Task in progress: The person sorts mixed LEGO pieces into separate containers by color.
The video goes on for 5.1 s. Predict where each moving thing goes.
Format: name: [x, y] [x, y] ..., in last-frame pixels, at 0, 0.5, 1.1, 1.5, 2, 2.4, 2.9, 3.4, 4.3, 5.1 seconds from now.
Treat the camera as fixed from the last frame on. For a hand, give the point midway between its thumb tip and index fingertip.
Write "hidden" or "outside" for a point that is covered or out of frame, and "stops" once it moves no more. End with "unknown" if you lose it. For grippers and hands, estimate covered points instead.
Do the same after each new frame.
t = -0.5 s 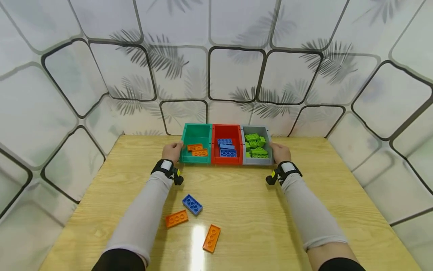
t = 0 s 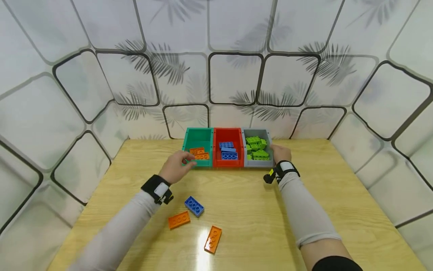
blue LEGO brick: [194, 206] [198, 205] [200, 189] hidden hidden hidden [228, 142] stops
orange LEGO brick: [213, 239] [213, 239] [213, 239] [213, 239] [213, 239] [213, 239] [213, 239] [213, 239] hidden [218, 187]
left hand: [196, 161] [208, 205] [205, 188] [213, 171] [234, 156] [234, 149] [236, 145] [224, 159] [222, 232] [216, 189]

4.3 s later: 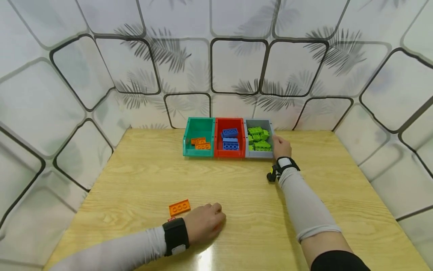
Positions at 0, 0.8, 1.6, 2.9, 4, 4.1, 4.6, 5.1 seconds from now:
orange LEGO brick: hidden [219, 178] hidden hidden [200, 134] stops
left hand: [223, 223] [217, 180] [209, 141] [207, 137] [188, 184] [188, 188] [189, 204] unknown

